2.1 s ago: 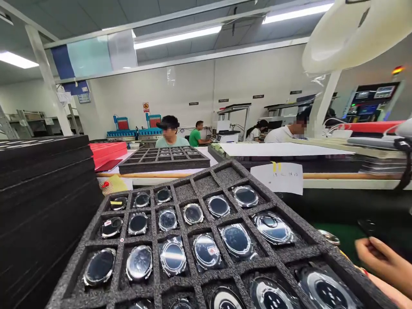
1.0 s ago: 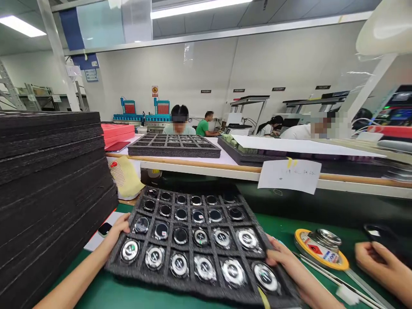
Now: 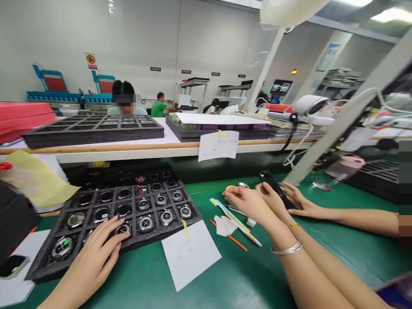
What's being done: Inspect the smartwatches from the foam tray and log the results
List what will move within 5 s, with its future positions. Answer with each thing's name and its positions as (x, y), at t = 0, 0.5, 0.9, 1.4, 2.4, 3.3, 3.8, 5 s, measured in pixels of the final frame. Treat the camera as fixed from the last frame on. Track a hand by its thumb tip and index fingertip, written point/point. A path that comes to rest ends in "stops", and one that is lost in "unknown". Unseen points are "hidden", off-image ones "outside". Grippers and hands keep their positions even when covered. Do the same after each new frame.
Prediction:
orange plastic pry stick: (229, 236) (224, 215) (168, 204) (163, 198) (165, 215) (161, 219) (163, 226) (163, 226)
round black smartwatch: (123, 209) (123, 209) (123, 209) (126, 213) (135, 240) (139, 237) (141, 240) (136, 243)
left hand: (117, 247)/(129, 234) (138, 240)/(132, 235) (137, 243)/(133, 238) (124, 211)/(126, 209) (147, 230)/(142, 238) (145, 232)/(145, 234) (130, 227)/(148, 238) (121, 234)/(146, 233)
right hand: (226, 193)/(223, 197) (237, 228)/(229, 227) (160, 210)/(159, 217) (155, 197)/(153, 205) (153, 214)/(145, 216) (145, 240)/(141, 226) (148, 247)/(145, 242) (148, 250)/(136, 223)

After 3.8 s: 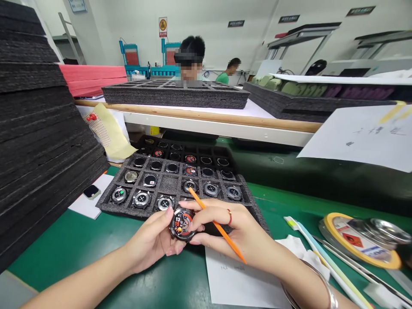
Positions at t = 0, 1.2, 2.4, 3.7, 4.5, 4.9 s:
orange plastic pry stick: (218, 226) (223, 229) (228, 235) (250, 225) (232, 253) (207, 240)
round black smartwatch: (183, 224) (178, 228) (188, 241) (185, 234) stops
left hand: (175, 205)/(193, 228) (166, 213)/(194, 225) (180, 220)/(198, 234) (173, 216)/(200, 219) (173, 220)/(194, 221) (179, 225)/(194, 218)
right hand: (191, 239)/(189, 232) (192, 245)/(186, 209) (195, 253)/(198, 251) (208, 209)/(208, 212) (195, 236)/(186, 236) (177, 257)/(179, 212)

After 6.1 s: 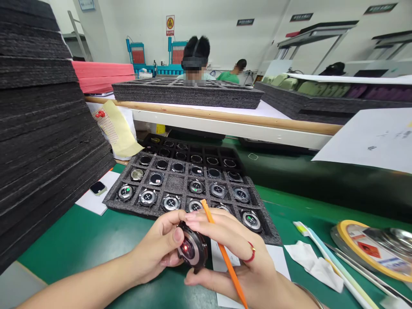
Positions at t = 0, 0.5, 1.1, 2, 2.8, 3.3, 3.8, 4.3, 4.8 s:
orange plastic pry stick: (225, 255) (236, 249) (225, 241) (222, 256) (220, 245) (236, 250) (232, 231) (217, 236) (213, 237)
round black smartwatch: (192, 247) (194, 242) (191, 244) (195, 253) (193, 240) (187, 230) (190, 235) stops
left hand: (183, 228)/(197, 227) (193, 238)/(191, 234) (194, 244)/(196, 242) (189, 251)/(198, 249) (190, 231)/(201, 233) (187, 221)/(192, 212) (196, 240)/(194, 216) (193, 231)/(199, 228) (182, 205)/(198, 231)
right hand: (189, 278)/(191, 226) (201, 276)/(197, 222) (193, 269)/(190, 218) (185, 279)/(189, 228) (189, 253)/(192, 221) (205, 243)/(201, 233) (201, 239)/(199, 214) (186, 256)/(187, 217) (184, 251)/(184, 217)

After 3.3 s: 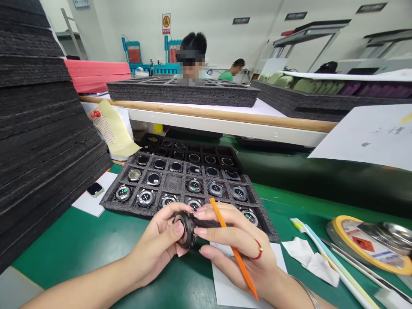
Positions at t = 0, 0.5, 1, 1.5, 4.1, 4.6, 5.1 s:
orange plastic pry stick: (234, 250) (230, 230) (215, 236) (211, 236) outside outside outside
round black smartwatch: (185, 230) (188, 235) (186, 236) (186, 236) (187, 246) (188, 243) (198, 257)
left hand: (185, 222)/(190, 212) (195, 241)/(192, 215) (191, 232)/(198, 228) (180, 205)/(196, 230) (183, 213)/(206, 229) (184, 210)/(206, 228) (214, 263)/(214, 248)
right hand: (203, 243)/(199, 234) (200, 239)/(197, 214) (184, 256)/(185, 217) (183, 251)/(182, 217) outside outside outside

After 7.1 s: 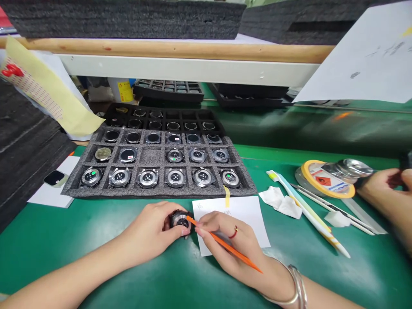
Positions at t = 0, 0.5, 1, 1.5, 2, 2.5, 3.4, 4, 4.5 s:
orange plastic pry stick: (223, 244) (217, 239) (217, 237) (224, 239) (220, 231) (217, 223) (221, 239) (223, 240) (213, 235)
right hand: (201, 230)/(200, 237) (199, 229)/(199, 238) (197, 227)/(199, 238) (197, 225)/(198, 232) (196, 222)/(199, 231) (194, 217)/(201, 226) (203, 231)/(200, 236) (200, 227)/(200, 234) (196, 227)/(197, 234)

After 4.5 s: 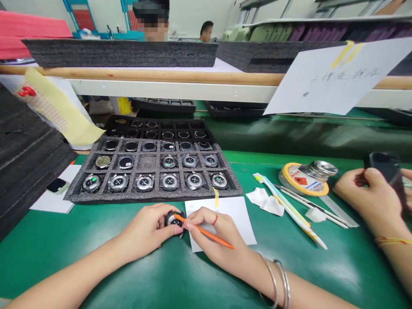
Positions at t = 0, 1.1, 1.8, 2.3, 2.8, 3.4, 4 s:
orange plastic pry stick: (204, 232) (211, 242) (214, 239) (215, 238) (211, 229) (213, 229) (214, 233)
right hand: (189, 225)/(190, 232) (199, 233)/(182, 222) (198, 229)/(194, 235) (193, 227)/(197, 236) (191, 220)/(195, 229) stops

